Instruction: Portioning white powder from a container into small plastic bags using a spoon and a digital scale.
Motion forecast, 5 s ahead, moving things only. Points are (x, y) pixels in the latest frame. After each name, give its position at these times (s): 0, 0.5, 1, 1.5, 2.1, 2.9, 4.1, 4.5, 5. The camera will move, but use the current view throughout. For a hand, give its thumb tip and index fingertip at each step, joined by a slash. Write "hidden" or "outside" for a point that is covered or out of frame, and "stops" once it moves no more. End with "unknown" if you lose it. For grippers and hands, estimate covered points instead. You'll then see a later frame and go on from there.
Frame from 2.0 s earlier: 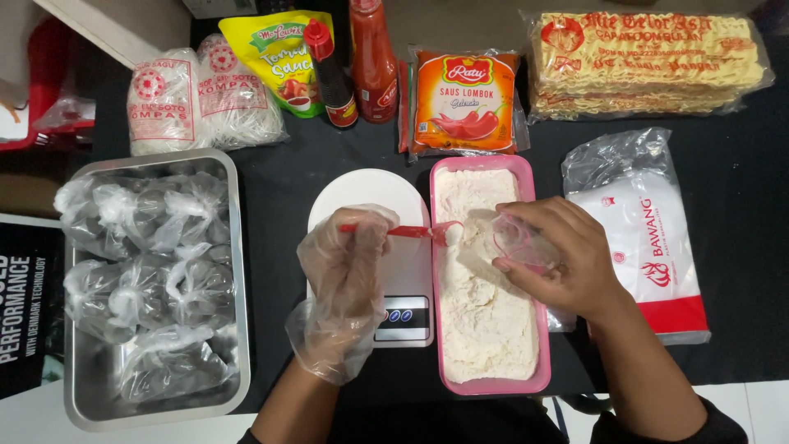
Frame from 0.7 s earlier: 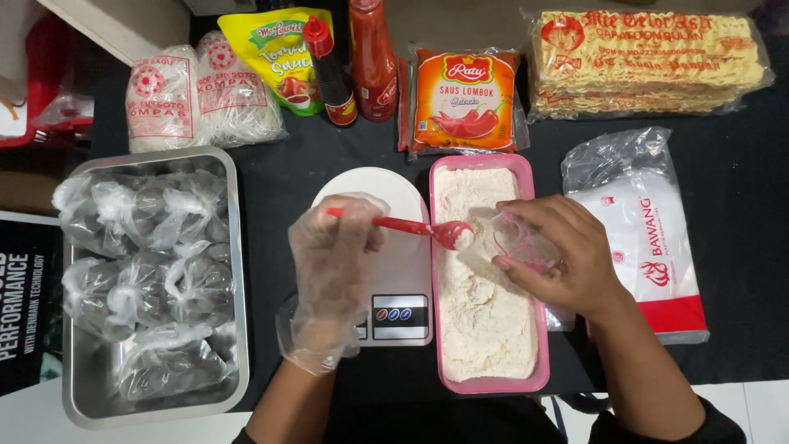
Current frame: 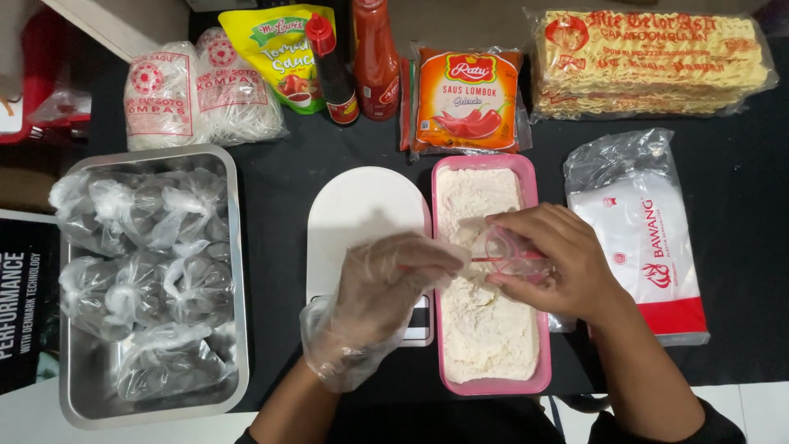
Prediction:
red plastic spoon: (475, 260) (474, 257) (406, 253) (437, 267) (411, 248) (408, 245) (429, 240) (422, 251) (424, 249)
small clear plastic bag: (518, 253) (518, 253) (522, 247) (522, 248) (523, 248) (522, 250) (532, 249) (533, 247) (526, 249)
left hand: (444, 257)/(458, 258) (438, 260)/(459, 263) (350, 235)/(377, 260) (417, 238)/(425, 258) (375, 207)/(395, 237) (363, 200)/(388, 225) (362, 238)/(404, 248) (395, 215)/(414, 239) (396, 211)/(418, 236)
right hand: (490, 275)/(495, 224) (491, 274)/(495, 221) (492, 264)/(500, 214) (492, 264)/(500, 215) (493, 267)/(500, 215) (492, 269)/(498, 215) (496, 275)/(508, 217) (500, 268)/(511, 215) (499, 271)/(503, 219)

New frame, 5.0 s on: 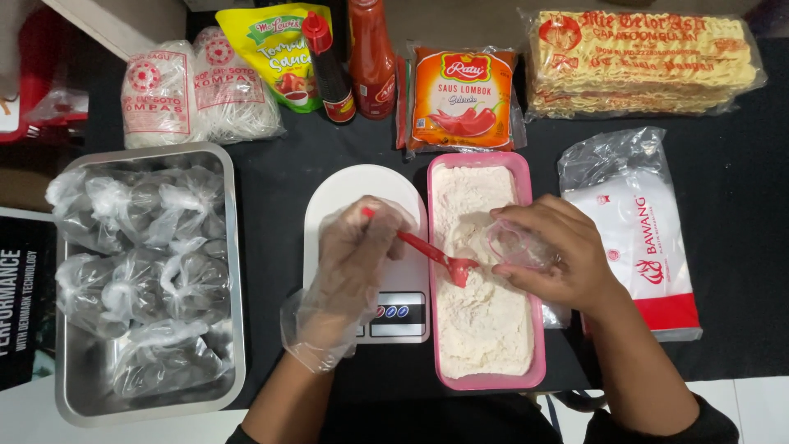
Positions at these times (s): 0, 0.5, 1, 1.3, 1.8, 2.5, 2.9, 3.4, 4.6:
red plastic spoon: (419, 245) (410, 240) (385, 231) (463, 249) (469, 255) (393, 237) (426, 261) (408, 238) (382, 227)
left hand: (392, 208)/(413, 232) (371, 197)/(396, 224) (319, 197)/(349, 222) (429, 250)/(444, 261) (431, 257)/(456, 262) (334, 207)/(368, 230) (408, 227)/(427, 248) (365, 197)/(390, 223) (320, 192)/(350, 218)
right hand: (493, 267)/(497, 216) (486, 270)/(491, 216) (478, 276)/(482, 222) (475, 279)/(477, 225) (478, 279)/(482, 224) (491, 265)/(498, 214) (495, 268)/(502, 217) (487, 288)/(494, 217) (479, 276)/(483, 222)

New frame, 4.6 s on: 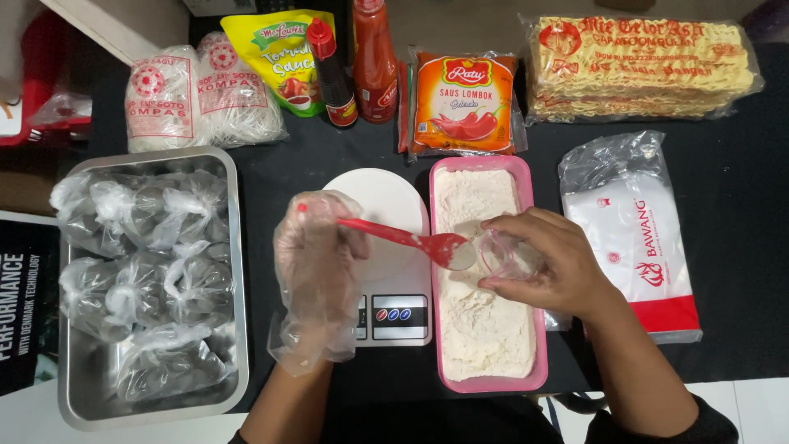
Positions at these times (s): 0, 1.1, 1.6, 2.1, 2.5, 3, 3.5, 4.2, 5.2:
red plastic spoon: (386, 232) (453, 259) (470, 264) (404, 264) (437, 287) (433, 261) (429, 267) (403, 248) (476, 268)
left hand: (324, 198)/(354, 223) (415, 263)/(441, 267) (425, 269)/(453, 277) (371, 214)/(386, 249) (419, 228)/(430, 261) (410, 212)/(424, 244) (391, 211)/(416, 243) (326, 204)/(363, 236) (437, 281)/(462, 289)
right hand: (482, 280)/(485, 226) (480, 290)/(486, 231) (480, 290)/(486, 229) (482, 285)/(493, 223) (484, 282)/(495, 221) (485, 282)/(497, 220) (485, 283)/(495, 221) (483, 298)/(486, 235) (482, 294)/(492, 225)

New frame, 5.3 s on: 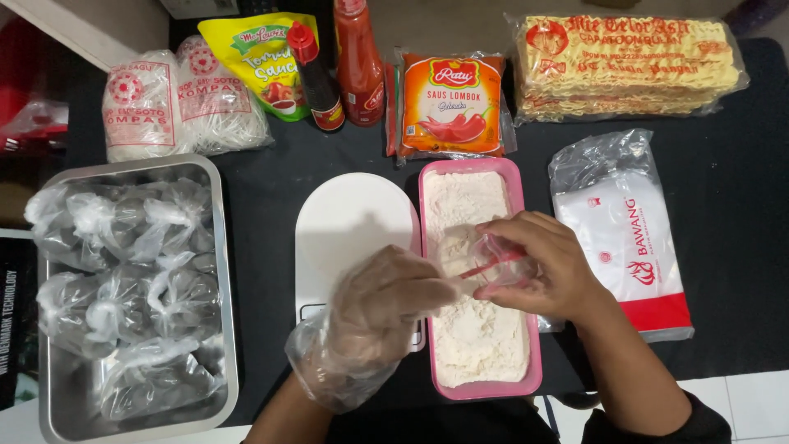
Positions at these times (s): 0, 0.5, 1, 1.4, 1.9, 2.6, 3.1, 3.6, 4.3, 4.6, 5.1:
red plastic spoon: (466, 274) (371, 242) (416, 245) (394, 237) (373, 236) (468, 270) (443, 265) (444, 272) (450, 274) (406, 254) (427, 254)
small clear plastic bag: (504, 259) (516, 251) (524, 239) (518, 242) (508, 251) (505, 258) (506, 256) (508, 255) (506, 263) (513, 256) (517, 241)
left hand: (434, 289)/(450, 292) (301, 241)/(332, 247) (394, 229)/(407, 237) (355, 212)/(375, 231) (319, 207)/(345, 229) (423, 277)/(449, 283) (388, 277)/(414, 277) (404, 287)/(425, 289) (400, 273)/(424, 276) (345, 250)/(356, 265) (408, 233)/(420, 244)
right hand: (475, 300)/(484, 231) (483, 287)/(497, 222) (493, 271)/(508, 205) (486, 270)/(498, 208) (477, 279)/(488, 219) (472, 285)/(480, 227) (472, 293)/(488, 227) (472, 292)/(486, 223) (474, 302)/(485, 233) (477, 293)/(490, 228) (485, 275)/(496, 210)

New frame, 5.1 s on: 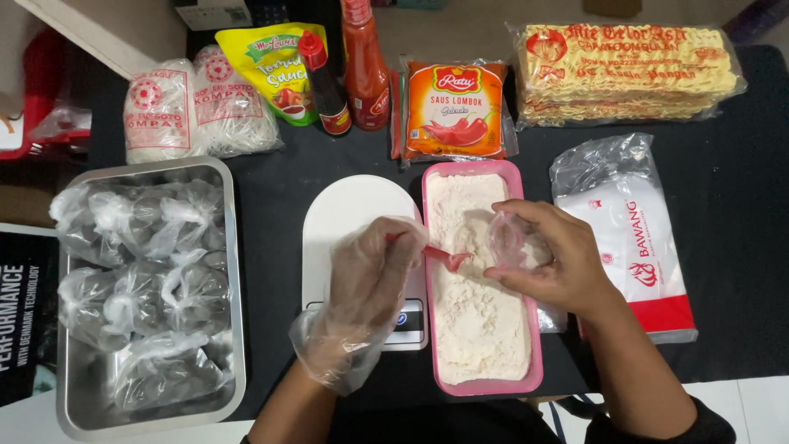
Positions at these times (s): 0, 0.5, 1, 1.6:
red plastic spoon: (430, 252) (416, 240) (379, 228) (463, 267)
small clear plastic bag: (518, 242) (512, 252) (510, 251) (503, 256)
left hand: (411, 232)/(423, 242) (384, 219)/(403, 237) (327, 202)/(354, 222) (428, 269)/(447, 278)
right hand: (487, 274)/(498, 211) (489, 279)/(489, 214) (485, 275)/(488, 220) (477, 283)/(480, 226)

